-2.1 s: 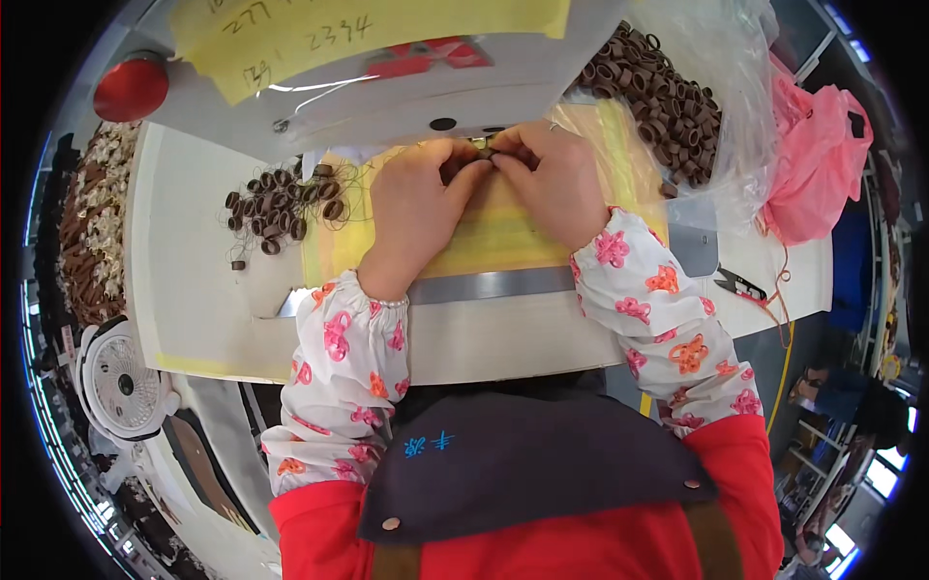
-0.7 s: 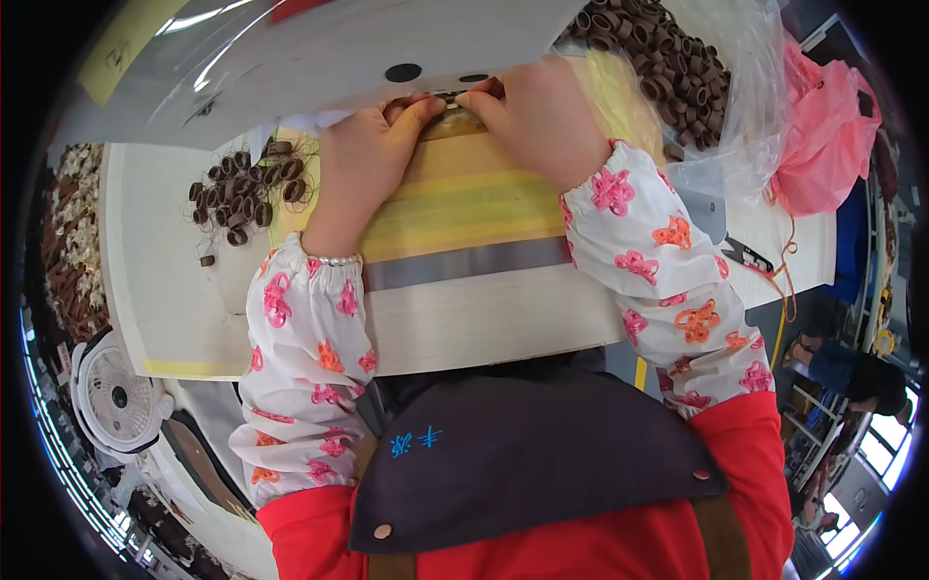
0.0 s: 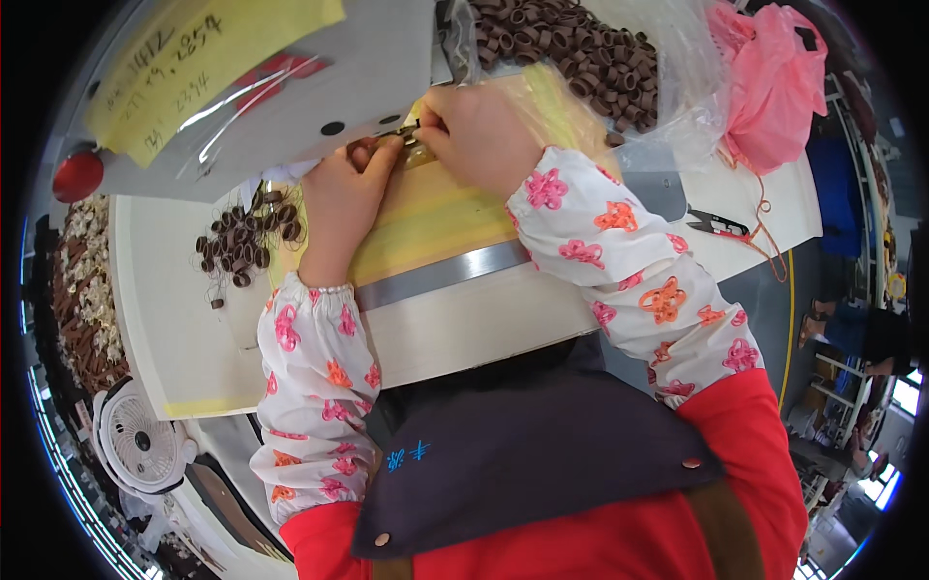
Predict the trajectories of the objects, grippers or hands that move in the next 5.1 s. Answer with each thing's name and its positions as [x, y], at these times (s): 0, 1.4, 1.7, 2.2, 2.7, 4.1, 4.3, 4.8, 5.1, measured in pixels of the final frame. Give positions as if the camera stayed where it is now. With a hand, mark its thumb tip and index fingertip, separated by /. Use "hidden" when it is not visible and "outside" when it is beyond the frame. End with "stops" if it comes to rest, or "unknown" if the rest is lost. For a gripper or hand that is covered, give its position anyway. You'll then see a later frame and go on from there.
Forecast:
brown leather loop: [405, 132] [286, 215] stops
brown leather loop: hidden [414, 144] [411, 144] [413, 141] [411, 139] [271, 197] stops
brown leather loop: hidden hidden hidden hidden hidden [492, 52] [475, 107] [434, 172] [423, 176]
left hand: [391, 146]/[377, 147] [405, 150]/[384, 179] [403, 147]/[383, 174] [405, 143]/[383, 172] [406, 141]/[381, 176] [382, 169]/[371, 145] [392, 157]/[375, 142] [424, 185]/[415, 157] [436, 191]/[423, 161]
right hand: [426, 134]/[437, 124] [428, 139]/[435, 134] [428, 136]/[435, 132] [430, 135]/[439, 129] [425, 135]/[438, 127] [497, 59]/[484, 44] [480, 108]/[462, 97] [440, 165]/[434, 149] [437, 176]/[433, 156]

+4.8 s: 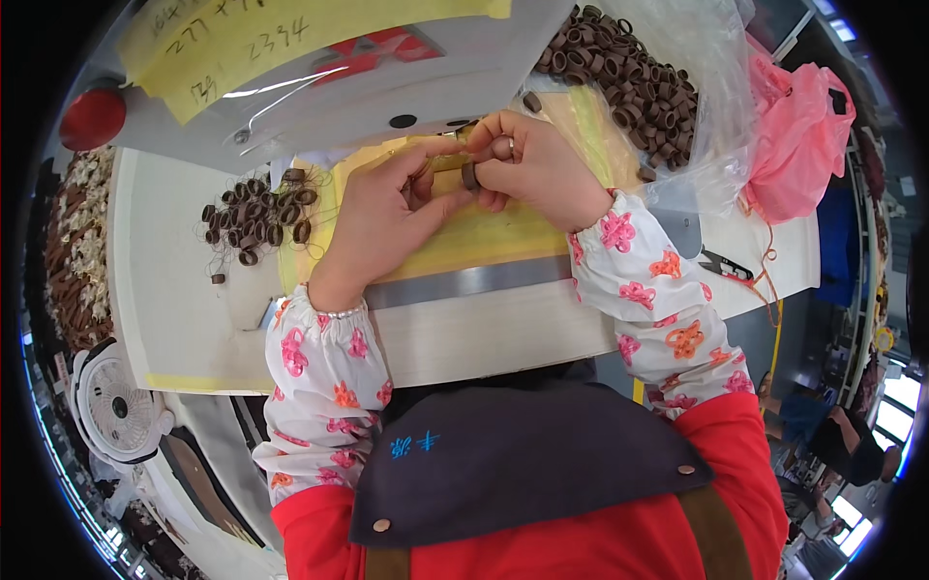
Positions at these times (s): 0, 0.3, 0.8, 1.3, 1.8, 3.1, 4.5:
brown leather loop: [470, 177] [457, 178] [460, 155] [451, 138] [450, 135] hidden hidden
left hand: [459, 188]/[453, 158] [469, 197]/[459, 163] [449, 167]/[440, 162] [445, 148]/[431, 144] [439, 137]/[427, 138] [436, 154]/[417, 158] [439, 171]/[435, 160]
right hand: [478, 171]/[473, 153] [472, 181]/[470, 160] [463, 167]/[468, 148] [467, 141]/[469, 130] [468, 133]/[474, 130] [469, 144]/[475, 130] [462, 158]/[467, 145]

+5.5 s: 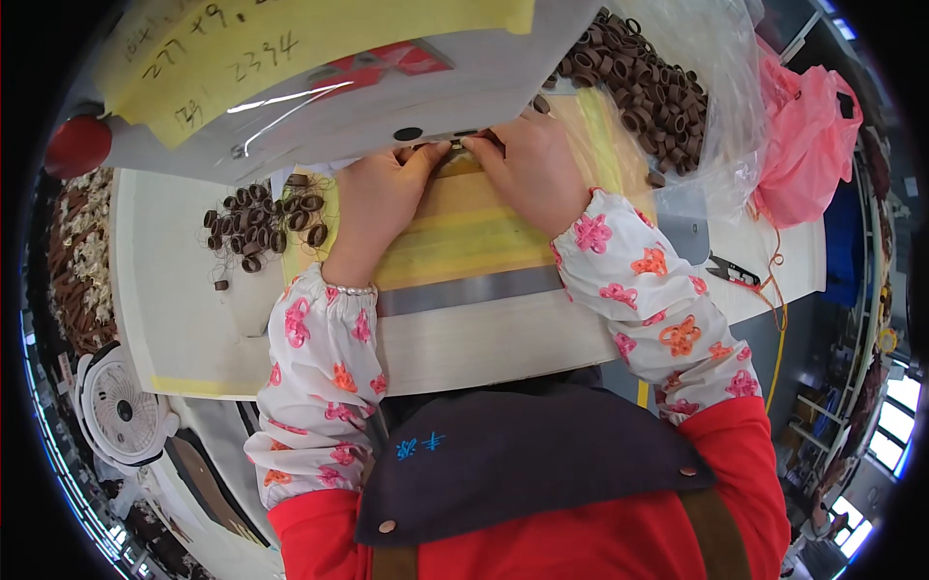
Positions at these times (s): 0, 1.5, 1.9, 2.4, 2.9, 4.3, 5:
brown leather loop: [456, 142] [436, 150] [354, 191] [291, 227] stops
brown leather loop: hidden hidden hidden hidden hidden [415, 192] [450, 172]
left hand: [441, 147]/[424, 161] [429, 172]/[408, 191] [324, 216]/[316, 207] [293, 222]/[278, 190] [415, 176]/[400, 162] [442, 198]/[435, 186] [444, 182]/[438, 170]
right hand: [475, 141]/[485, 137] [497, 107]/[507, 101] [522, 88]/[519, 78] [534, 95]/[528, 79] [529, 96]/[530, 77] [448, 202]/[434, 177] [454, 186]/[457, 166]

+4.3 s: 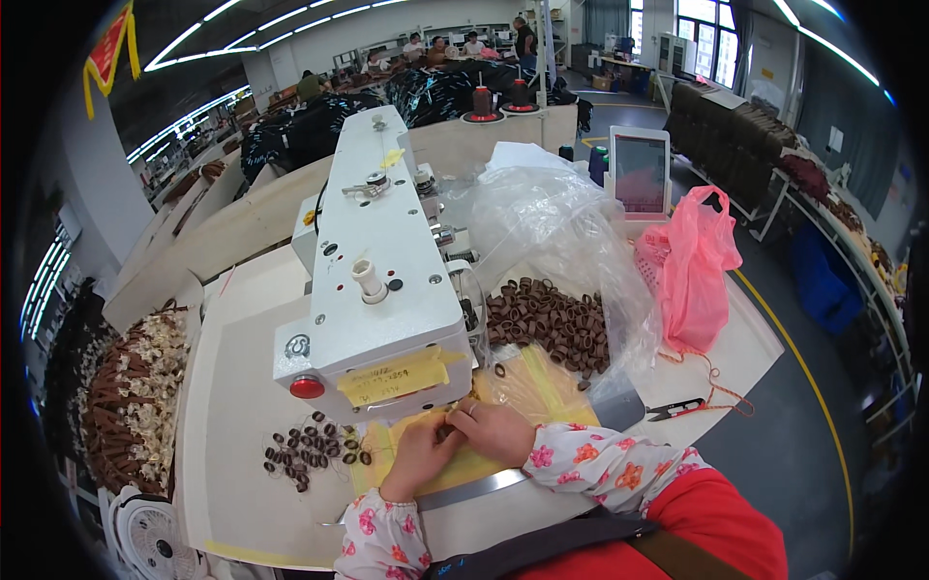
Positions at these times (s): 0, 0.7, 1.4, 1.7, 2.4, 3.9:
brown leather loop: [444, 429] [465, 416] [462, 399] [460, 398] [458, 398] [374, 447]
left hand: [461, 432]/[455, 427] [460, 422]/[455, 417] [451, 404]/[442, 401] [449, 402]/[443, 400] [446, 403]/[440, 400] [458, 420]/[458, 412]
right hand: [465, 433]/[453, 419] [467, 424]/[466, 412] [468, 398]/[472, 394] [466, 396]/[472, 394] [465, 396]/[471, 394] [471, 449]/[471, 438]

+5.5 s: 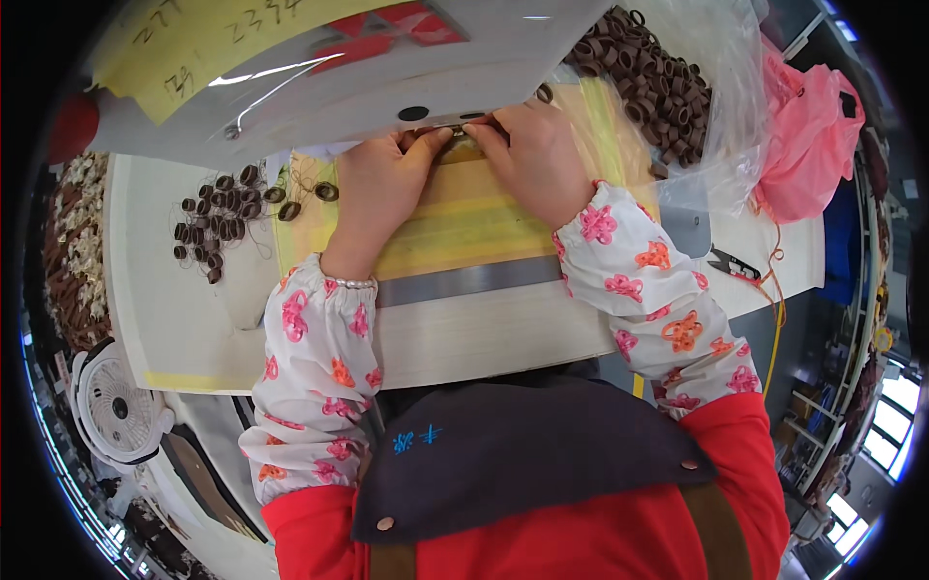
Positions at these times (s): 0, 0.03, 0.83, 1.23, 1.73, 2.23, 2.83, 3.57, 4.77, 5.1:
brown leather loop: [457, 130] [457, 131] [460, 128] [464, 124] [359, 183] [288, 194] stops
brown leather loop: hidden hidden hidden hidden hidden hidden [469, 133] [428, 158] [457, 129] [458, 129]
left hand: [444, 133]/[428, 142] [444, 134]/[428, 141] [449, 133]/[423, 147] [451, 130]/[429, 144] [333, 187]/[314, 220] [419, 164]/[409, 140] [421, 139]/[419, 134] [442, 179]/[436, 172] [447, 131]/[429, 127] [446, 131]/[426, 124]
right hand: [475, 128]/[486, 124] [475, 128]/[486, 124] [474, 130]/[486, 122] [479, 124]/[488, 122] [541, 89]/[545, 82] [526, 100]/[525, 79] [470, 149]/[474, 122] [454, 188]/[448, 165] [479, 129]/[485, 125] [474, 126]/[478, 114]

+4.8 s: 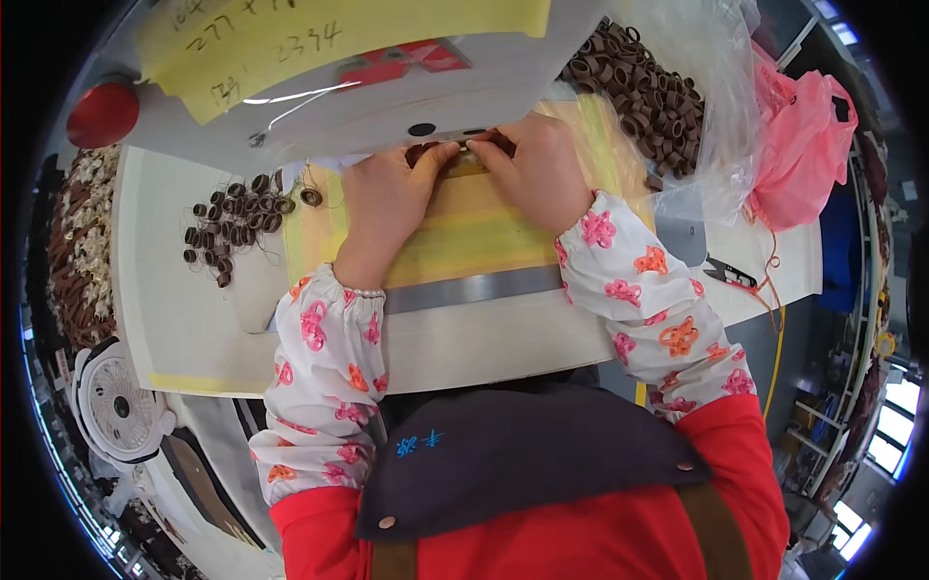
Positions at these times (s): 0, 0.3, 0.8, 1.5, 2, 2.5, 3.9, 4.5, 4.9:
brown leather loop: [463, 145] [464, 145] [462, 144] [460, 140] [345, 199] stops
brown leather loop: hidden hidden hidden hidden hidden [480, 180] [462, 148] [464, 143] [468, 138]
left hand: [453, 147]/[436, 143] [452, 147]/[433, 140] [451, 148]/[430, 149] [453, 145]/[428, 148] [466, 223]/[467, 214] [445, 172]/[447, 159] [452, 151]/[435, 145] [455, 146]/[436, 148] [455, 144]/[435, 147]
right hand: [483, 146]/[489, 142] [478, 142]/[482, 131] [479, 138]/[487, 136] [473, 143]/[490, 140] [467, 176]/[476, 167] [482, 200]/[481, 189] [481, 145]/[490, 140] stops

